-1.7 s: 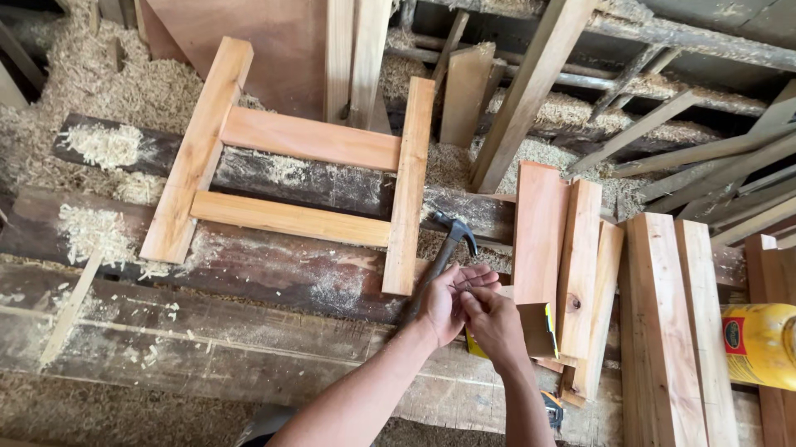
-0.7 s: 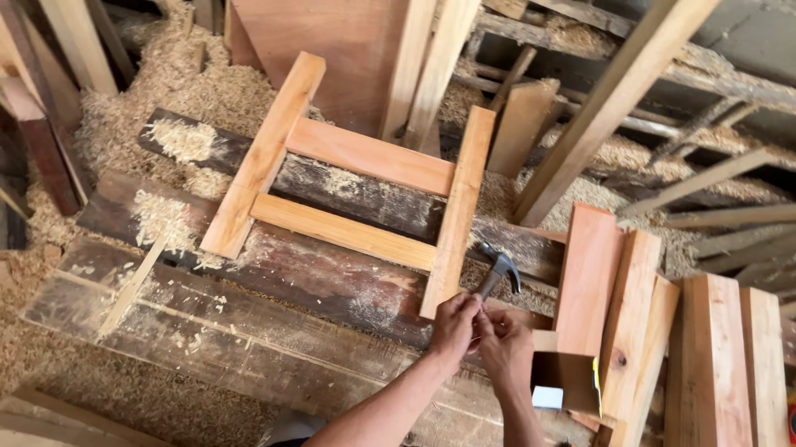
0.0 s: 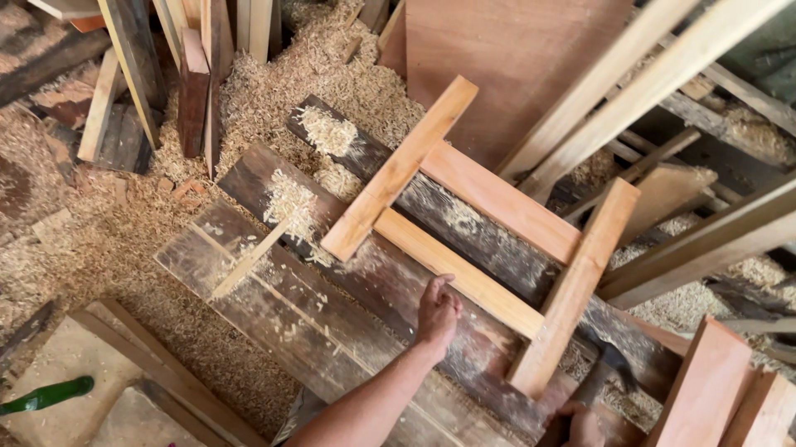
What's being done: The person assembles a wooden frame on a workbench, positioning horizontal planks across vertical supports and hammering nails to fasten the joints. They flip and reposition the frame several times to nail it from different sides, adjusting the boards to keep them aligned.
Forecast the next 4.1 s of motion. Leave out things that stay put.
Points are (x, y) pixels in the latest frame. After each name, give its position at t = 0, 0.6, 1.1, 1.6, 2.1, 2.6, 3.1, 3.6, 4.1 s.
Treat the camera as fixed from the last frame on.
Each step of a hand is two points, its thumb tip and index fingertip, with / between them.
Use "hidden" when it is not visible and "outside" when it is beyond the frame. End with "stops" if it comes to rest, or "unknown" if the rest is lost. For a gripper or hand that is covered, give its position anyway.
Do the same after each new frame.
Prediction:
claw hammer with dark handle: (587, 395) (443, 221) (382, 146) (376, 144) (392, 196) (426, 262) (427, 251) (416, 242) (415, 242)
single steel nail: hidden hidden hidden hidden hidden hidden (409, 268) (395, 242) (386, 215)
left hand: (450, 293)/(457, 285) (388, 211)/(349, 201) (411, 241)/(352, 221) (416, 242)/(358, 225) (368, 219)/(355, 213) (404, 275)/(417, 259) (381, 254)/(393, 240) (389, 229)/(394, 232) (382, 208)/(386, 206)
right hand: (556, 398)/(557, 393) (445, 234)/(451, 241) (378, 165)/(360, 147) (377, 169)/(359, 161) (389, 220)/(405, 220) (417, 280)/(429, 278) (417, 255)/(435, 259) (414, 244)/(421, 253) (415, 264)/(421, 267)

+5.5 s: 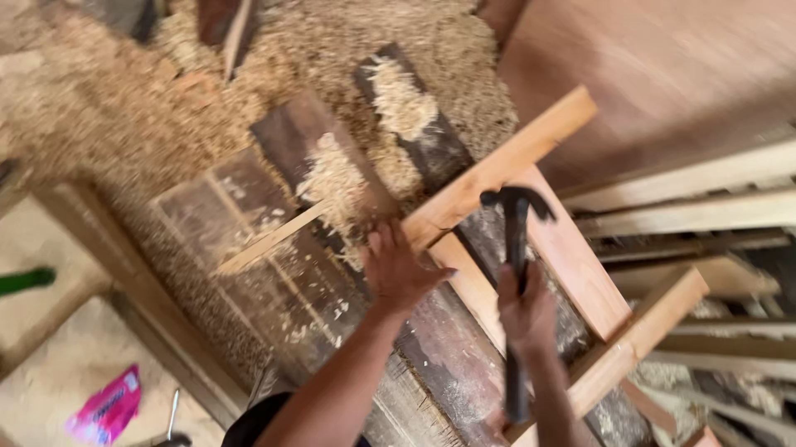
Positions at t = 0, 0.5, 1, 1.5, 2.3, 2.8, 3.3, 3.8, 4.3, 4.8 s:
wooden frame with two crossbars: (529, 286) (529, 287) (529, 286) (542, 289) (528, 287) (531, 289) (590, 332) outside outside outside
claw hammer with dark handle: (515, 286) (500, 172) (471, 145) (486, 195) (545, 420) (556, 427) (459, 422) outside outside outside
single steel nail: (443, 232) (443, 232) (443, 232) (443, 232) hidden hidden (567, 228) hidden hidden hidden
left hand: (460, 272)/(392, 215) (466, 270)/(378, 230) (468, 272)/(378, 237) (470, 277)/(386, 240) (454, 275)/(391, 230) (455, 260)/(410, 200) (582, 310)/(603, 200) outside outside outside
right hand: (505, 268)/(508, 276) (463, 175)/(450, 152) (434, 155)/(413, 139) (464, 197)/(451, 181) (544, 399)/(560, 419) (559, 405)/(558, 415) (487, 406)/(488, 411) outside outside outside

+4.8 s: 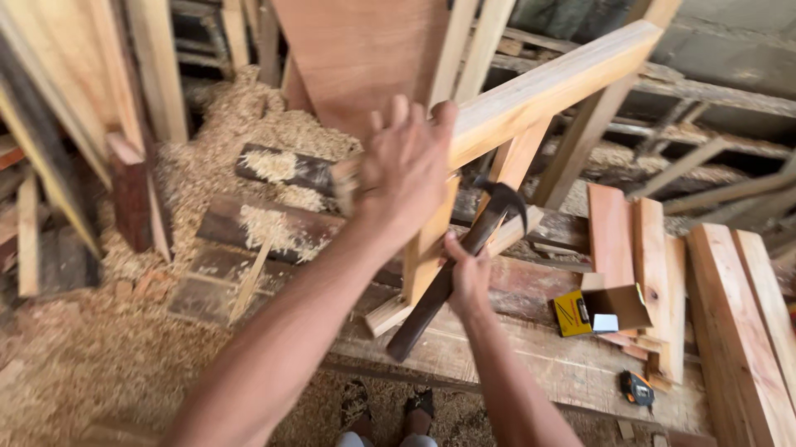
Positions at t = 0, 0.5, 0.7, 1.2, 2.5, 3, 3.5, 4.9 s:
wooden frame with two crossbars: (470, 209) (397, 257) (405, 268) (420, 271) (446, 278) (440, 267) (381, 229) (398, 232)
claw hammer with dark handle: (455, 263) (461, 282) (506, 236) (471, 166) (660, 134) (593, 192) (441, 313) (496, 291)
single steel nail: hidden (365, 223) (373, 236) (408, 269) (408, 269) (408, 269) (311, 184) hidden
left hand: (419, 158)/(437, 104) (344, 239)/(334, 147) (343, 268)/(272, 180) (336, 268)/(276, 206) (424, 230)/(359, 197) (404, 212)/(350, 189) (334, 130)/(326, 112) (292, 186)/(294, 185)
right hand: (448, 234)/(454, 240) (448, 263)/(443, 271) (489, 214)/(486, 223) (429, 167)/(415, 151) (598, 121)/(566, 77) (560, 172)/(563, 174) (449, 273)/(448, 281) (487, 271)/(503, 273)

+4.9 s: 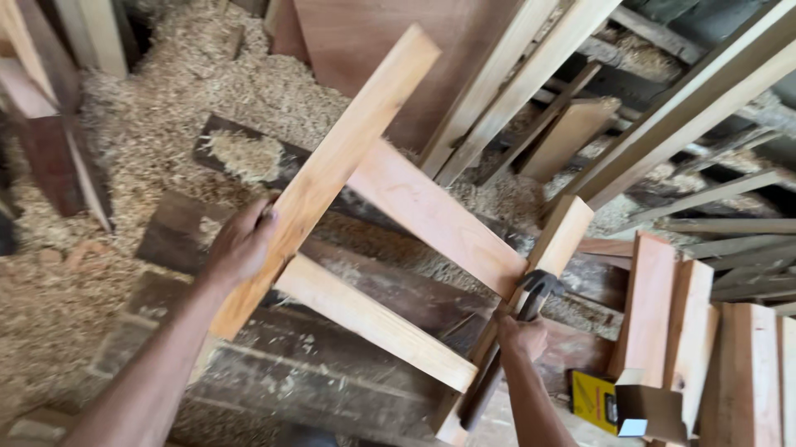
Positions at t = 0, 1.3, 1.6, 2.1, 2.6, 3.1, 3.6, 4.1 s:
wooden frame with two crossbars: (408, 271) (452, 252) (453, 249) (461, 246) (441, 235) stops
claw hammer with dark handle: (507, 341) (549, 284) (551, 276) (561, 291) (513, 271) (409, 267) (452, 241) (499, 284)
left hand: (274, 212)/(277, 200) (326, 213)/(332, 232) (363, 257)/(313, 244) (376, 249)/(323, 223) (376, 251)/(322, 237) stops
right hand: (502, 316)/(518, 318) (534, 266)/(555, 275) (532, 263)/(557, 273) (541, 272)/(563, 284) (496, 248)/(503, 260) (403, 270)/(406, 276) (404, 257)/(408, 259) (409, 284)/(412, 283)

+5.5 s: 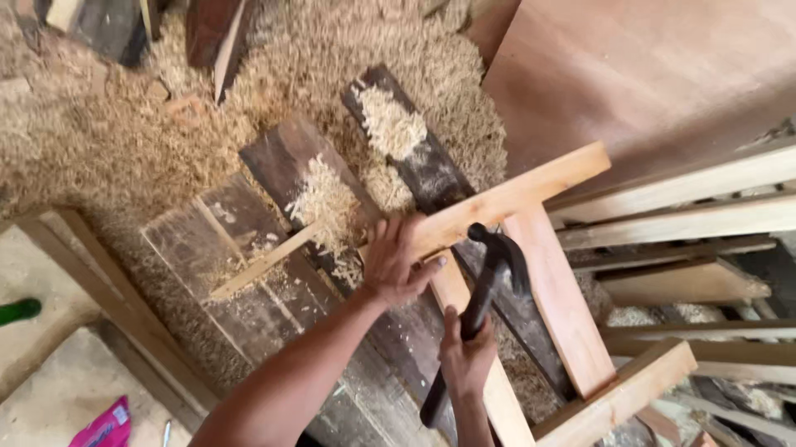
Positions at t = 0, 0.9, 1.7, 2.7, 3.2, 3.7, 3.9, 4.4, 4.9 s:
claw hammer with dark handle: (473, 317) (485, 323) (450, 336) (529, 417) (437, 325) (469, 300) (466, 341) (453, 310) (516, 371)
left hand: (447, 265)/(424, 211) (431, 255)/(437, 254) (420, 246)/(430, 246) (446, 288)/(404, 223) (443, 295)/(404, 228) (446, 288)/(403, 224) (444, 287)/(406, 227) (447, 287)/(405, 223) (456, 256)/(425, 211)
right hand: (450, 307)/(457, 322) (458, 317)/(466, 330) (445, 338)/(453, 340) (445, 353)/(446, 346) (434, 325)/(438, 321) (452, 324)/(454, 319) (441, 328)/(444, 329) (439, 317)/(438, 324) (495, 365)/(503, 369)

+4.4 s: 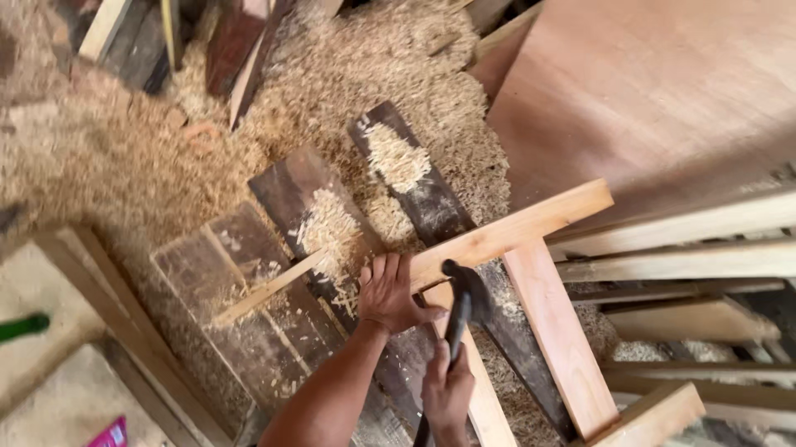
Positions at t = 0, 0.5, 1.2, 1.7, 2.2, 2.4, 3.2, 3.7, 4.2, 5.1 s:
wooden frame with two crossbars: (516, 358) (510, 356) (500, 358) (465, 372) (451, 390) (452, 384) (458, 400) (454, 389) (441, 390) (369, 444)
claw hammer with dark handle: (451, 341) (517, 407) outside outside outside outside (470, 376) outside outside outside
left hand: (446, 318)/(406, 251) (456, 286)/(427, 240) (440, 274)/(435, 235) (396, 299)/(378, 263) (379, 320)/(359, 284) (415, 323)/(391, 281) (459, 357)/(458, 330) (388, 324)/(358, 273) (359, 333)/(342, 288) (292, 374)/(274, 334)
right hand: (437, 348)/(436, 355) (495, 399)/(503, 403) outside outside outside (524, 446)/outside (451, 366)/(458, 367) outside outside outside

